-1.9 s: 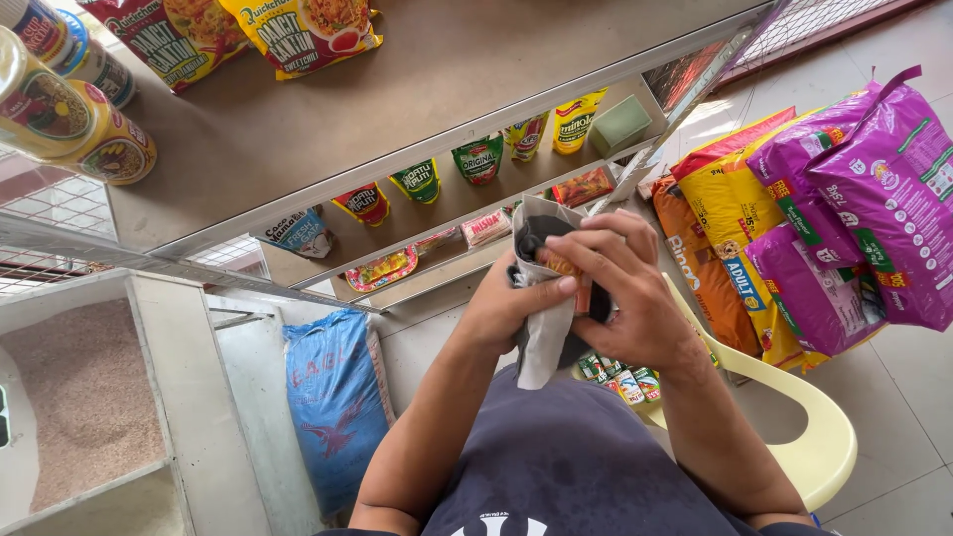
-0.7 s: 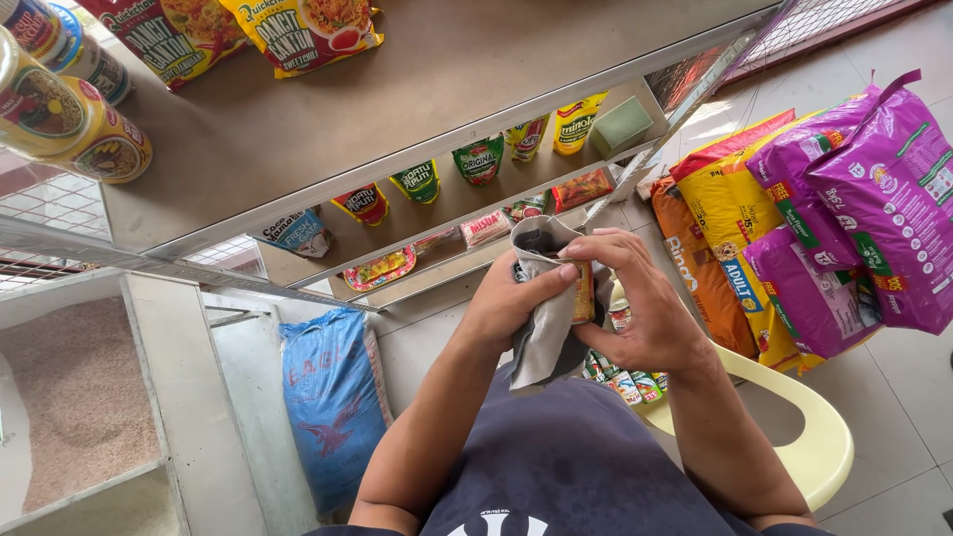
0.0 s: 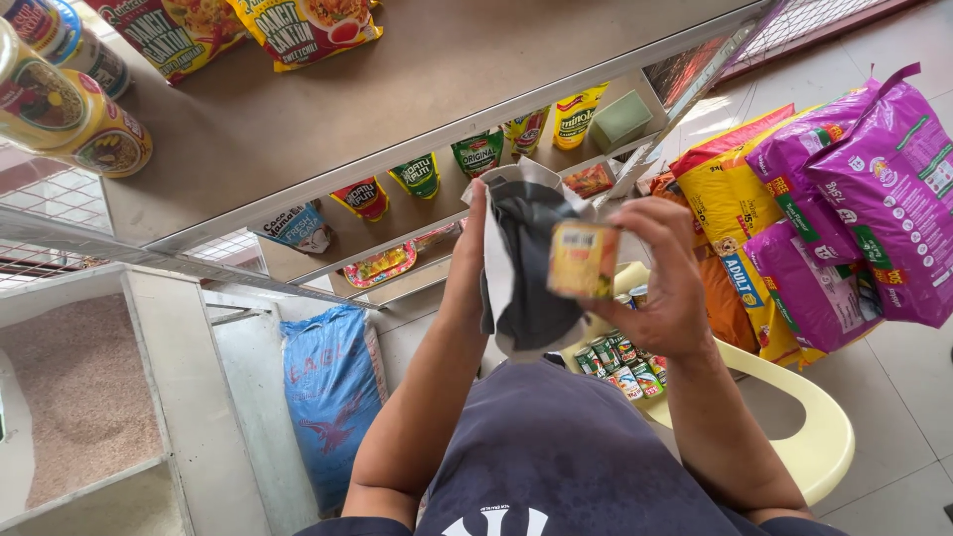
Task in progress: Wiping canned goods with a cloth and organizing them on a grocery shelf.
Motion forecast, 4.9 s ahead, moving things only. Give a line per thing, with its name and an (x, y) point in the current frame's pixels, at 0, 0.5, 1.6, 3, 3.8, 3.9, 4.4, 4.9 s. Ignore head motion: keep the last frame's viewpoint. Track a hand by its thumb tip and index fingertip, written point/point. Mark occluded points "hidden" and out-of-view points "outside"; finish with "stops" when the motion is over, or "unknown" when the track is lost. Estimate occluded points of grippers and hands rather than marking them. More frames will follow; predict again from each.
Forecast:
small orange-pink Holiday food can: (584, 261) (578, 248) (585, 246) (580, 281) (598, 235) (586, 251) (547, 300) (584, 264)
grey and white cloth: (524, 265) (565, 305) (544, 276) (545, 263) (547, 275) (555, 298) (524, 249) (556, 311)
left hand: (488, 190)/(533, 195) (544, 273)/(579, 238) (488, 217)/(557, 216) (565, 253)/(573, 236) (496, 228)/(558, 223) (534, 253)/(563, 238) (510, 218)/(539, 225) (555, 253)/(579, 241)
right hand: (572, 300)/(606, 224) (576, 286)/(603, 207) (560, 286)/(600, 210) (567, 313)/(581, 235) (588, 281)/(633, 209) (580, 287)/(618, 215) (546, 332)/(558, 257) (560, 289)/(592, 220)

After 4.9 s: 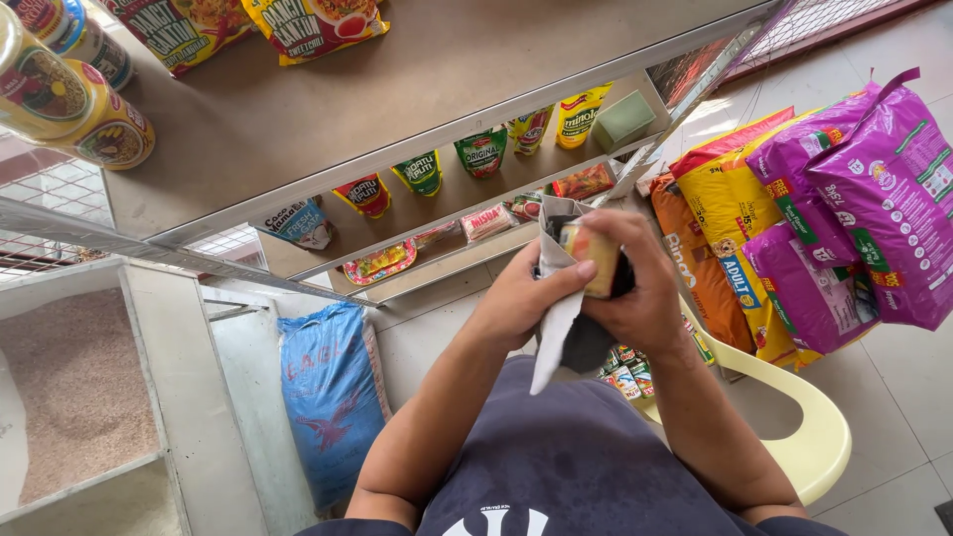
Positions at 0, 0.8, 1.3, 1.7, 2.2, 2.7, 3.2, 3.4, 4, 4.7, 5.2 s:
small orange-pink Holiday food can: (593, 261) (597, 238) (576, 255) (570, 277) (590, 248) (585, 276) (573, 266) (578, 271) (581, 287) (595, 246) (574, 277)
grey and white cloth: (563, 308) (550, 280) (547, 278) (532, 272) (521, 261) (547, 295) (536, 279) (528, 248) (547, 293) (546, 256) (547, 244)
left hand: (564, 250)/(586, 238) (481, 212)/(566, 216) (590, 277)/(577, 234) (560, 245)/(568, 235) (471, 191)/(540, 202) (566, 250)/(577, 238) (535, 208)/(564, 218) (497, 186)/(542, 199) (575, 257)/(586, 245) (490, 203)/(566, 206) (572, 258)/(571, 228)
right hand: (568, 286)/(601, 216) (565, 277)/(621, 200) (571, 285)/(580, 225) (554, 312)/(573, 237) (565, 291)/(597, 223) (565, 305)/(581, 239) (561, 301)/(586, 224) (570, 306)/(597, 236) (568, 317)/(582, 242) (573, 291)/(598, 223) (562, 300)/(576, 233)

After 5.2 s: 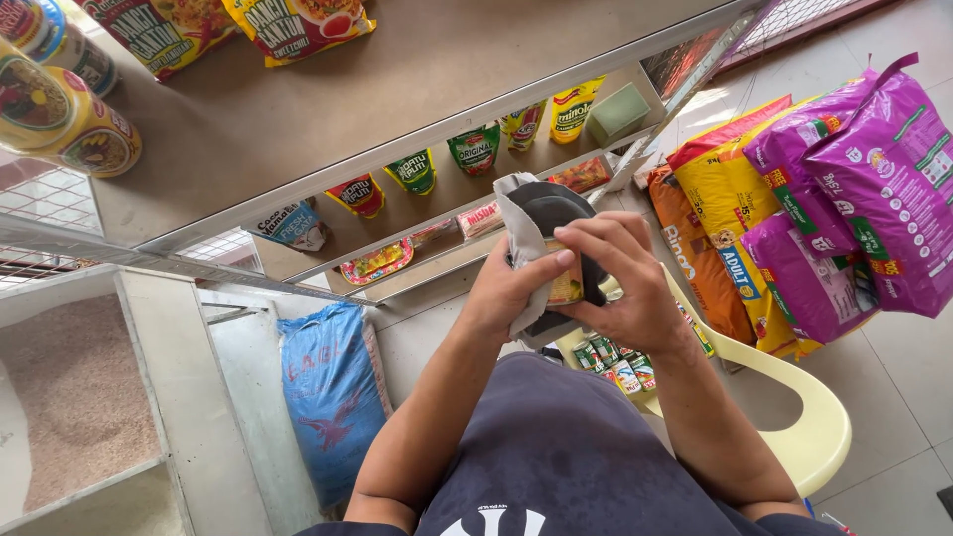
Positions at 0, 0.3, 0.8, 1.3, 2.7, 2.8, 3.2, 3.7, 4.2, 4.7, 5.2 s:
small orange-pink Holiday food can: (564, 277) (555, 287) (547, 289) (554, 283) (444, 329) (457, 318) (459, 322) (540, 298) (574, 271) (604, 232) (587, 251)
grey and white cloth: (538, 243) (538, 242) (503, 221) (535, 259) (427, 308) (439, 330) (448, 309) (515, 286) (545, 252) (573, 256) (560, 241)
left hand: (563, 257)/(562, 227) (548, 247)/(557, 225) (470, 195)/(505, 186) (535, 242)/(549, 219) (413, 264)/(452, 257) (429, 285)/(464, 267) (448, 272)/(483, 260) (515, 270)/(530, 247) (548, 226)/(572, 217) (598, 234)/(589, 200) (577, 222)/(588, 210)
right hand: (553, 300)/(565, 232) (553, 318)/(563, 244) (543, 318)/(553, 252) (536, 312)/(560, 243) (416, 364)/(459, 297) (429, 346)/(467, 287) (444, 356)/(481, 288) (520, 330)/(548, 265) (550, 307)/(591, 231) (596, 265)/(621, 189) (580, 293)/(597, 210)

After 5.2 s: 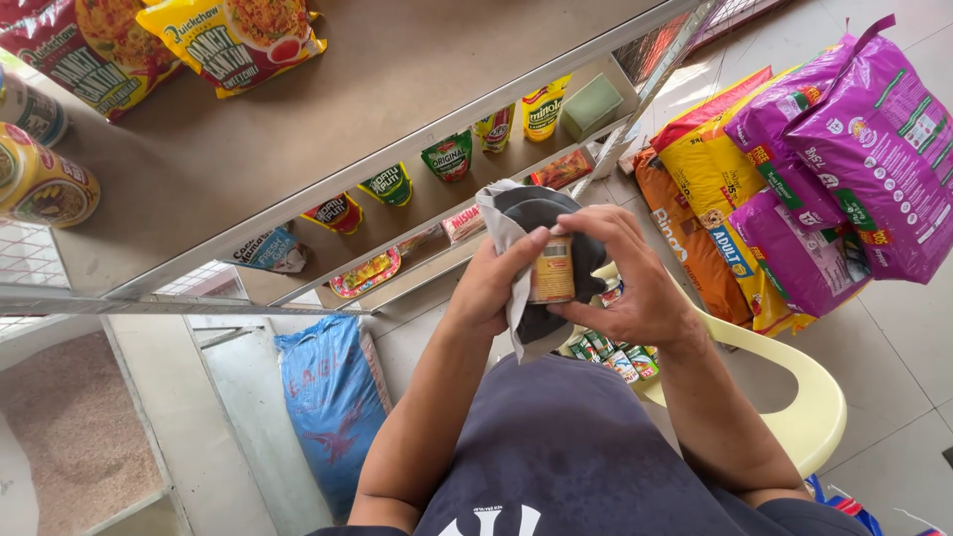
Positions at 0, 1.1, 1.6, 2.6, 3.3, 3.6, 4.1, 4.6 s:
small orange-pink Holiday food can: (552, 270) (542, 309) (515, 297) (407, 350) (382, 353) (402, 314) (505, 243) (542, 251)
grey and white cloth: (529, 256) (516, 277) (492, 318) (391, 347) (370, 343) (398, 314) (499, 294) (521, 274)
left hand: (543, 237)/(555, 222) (524, 243)/(539, 218) (502, 280)/(513, 251) (399, 319)/(430, 297) (386, 323)/(405, 290) (374, 259)/(417, 252) (470, 246)/(501, 217) (503, 215)/(526, 200)
right hand: (550, 311)/(557, 227) (532, 331)/(531, 261) (502, 318)/(506, 259) (398, 376)/(415, 316) (395, 376)/(373, 318) (408, 348)/(403, 274) (490, 280)/(494, 205) (533, 291)/(532, 209)

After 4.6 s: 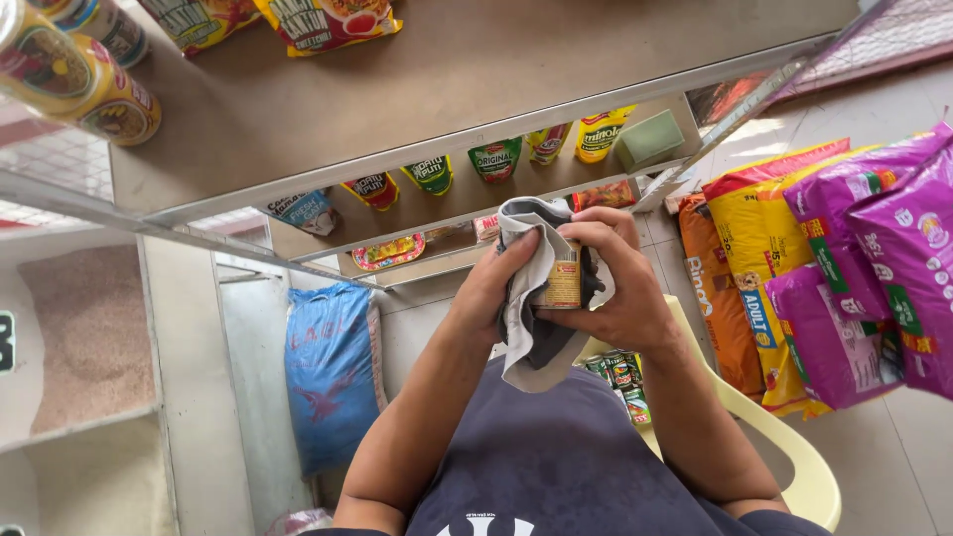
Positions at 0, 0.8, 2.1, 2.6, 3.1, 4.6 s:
small orange-pink Holiday food can: (561, 278) (572, 317) (561, 279) (591, 278) (595, 288) (607, 257)
grey and white cloth: (535, 295) (545, 287) (492, 240) (555, 284) (556, 270) (564, 312)
left hand: (531, 232)/(558, 222) (570, 254)/(566, 229) (467, 221)/(486, 210) (568, 304)/(564, 227) (569, 262)/(566, 233) (540, 244)/(573, 253)
right hand: (543, 315)/(561, 235) (565, 327)/(564, 260) (558, 321)/(577, 247) (578, 310)/(604, 240) (569, 320)/(581, 247) (621, 273)/(611, 239)

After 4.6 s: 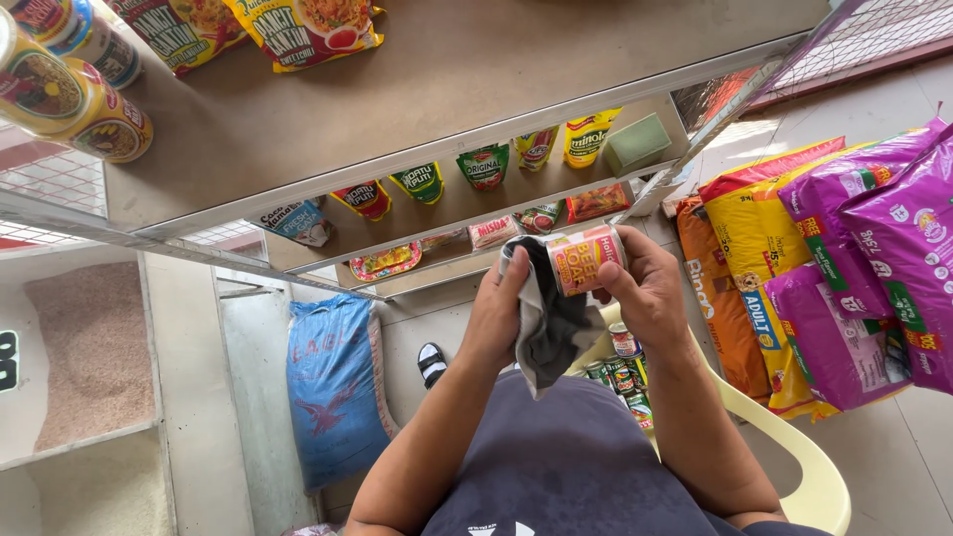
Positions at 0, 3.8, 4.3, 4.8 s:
small orange-pink Holiday food can: (587, 261) outside outside outside
grey and white cloth: (545, 316) hidden hidden (472, 313)
right hand: (599, 275)/(591, 242) outside outside (490, 273)/(491, 252)

